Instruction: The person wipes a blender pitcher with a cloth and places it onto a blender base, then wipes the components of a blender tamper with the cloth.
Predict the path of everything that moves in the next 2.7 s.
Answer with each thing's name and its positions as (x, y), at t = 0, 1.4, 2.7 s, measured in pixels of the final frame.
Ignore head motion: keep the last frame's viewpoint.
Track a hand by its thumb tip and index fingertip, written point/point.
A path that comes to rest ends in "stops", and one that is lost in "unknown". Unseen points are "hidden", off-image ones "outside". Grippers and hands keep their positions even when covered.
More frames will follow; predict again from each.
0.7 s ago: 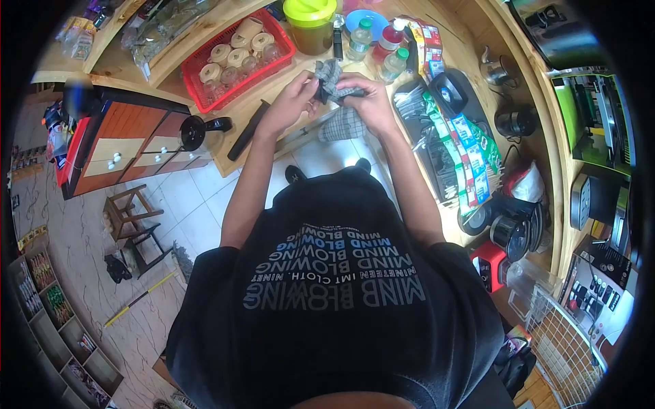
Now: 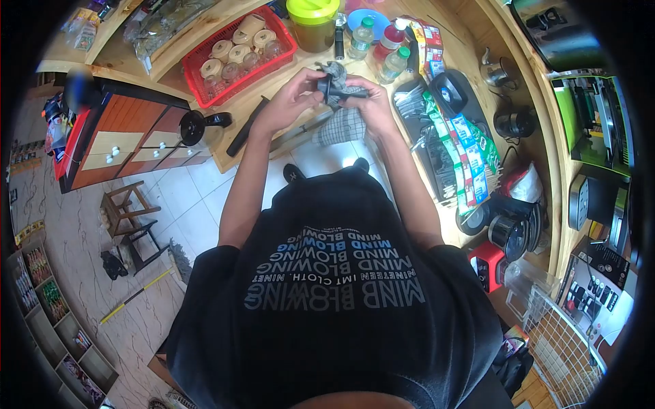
gray checkered cloth: (340, 110) (275, 124) (343, 99)
short black tamper piece with round flange: (338, 91) (267, 94) (310, 85)
long black tamper body: (247, 128) hidden (246, 89)
left hand: (321, 86)/(324, 81) (251, 104)/(249, 89) (258, 91)/(255, 75)
right hand: (343, 105)/(340, 86) (267, 92)/(270, 95) (336, 89)/(344, 80)

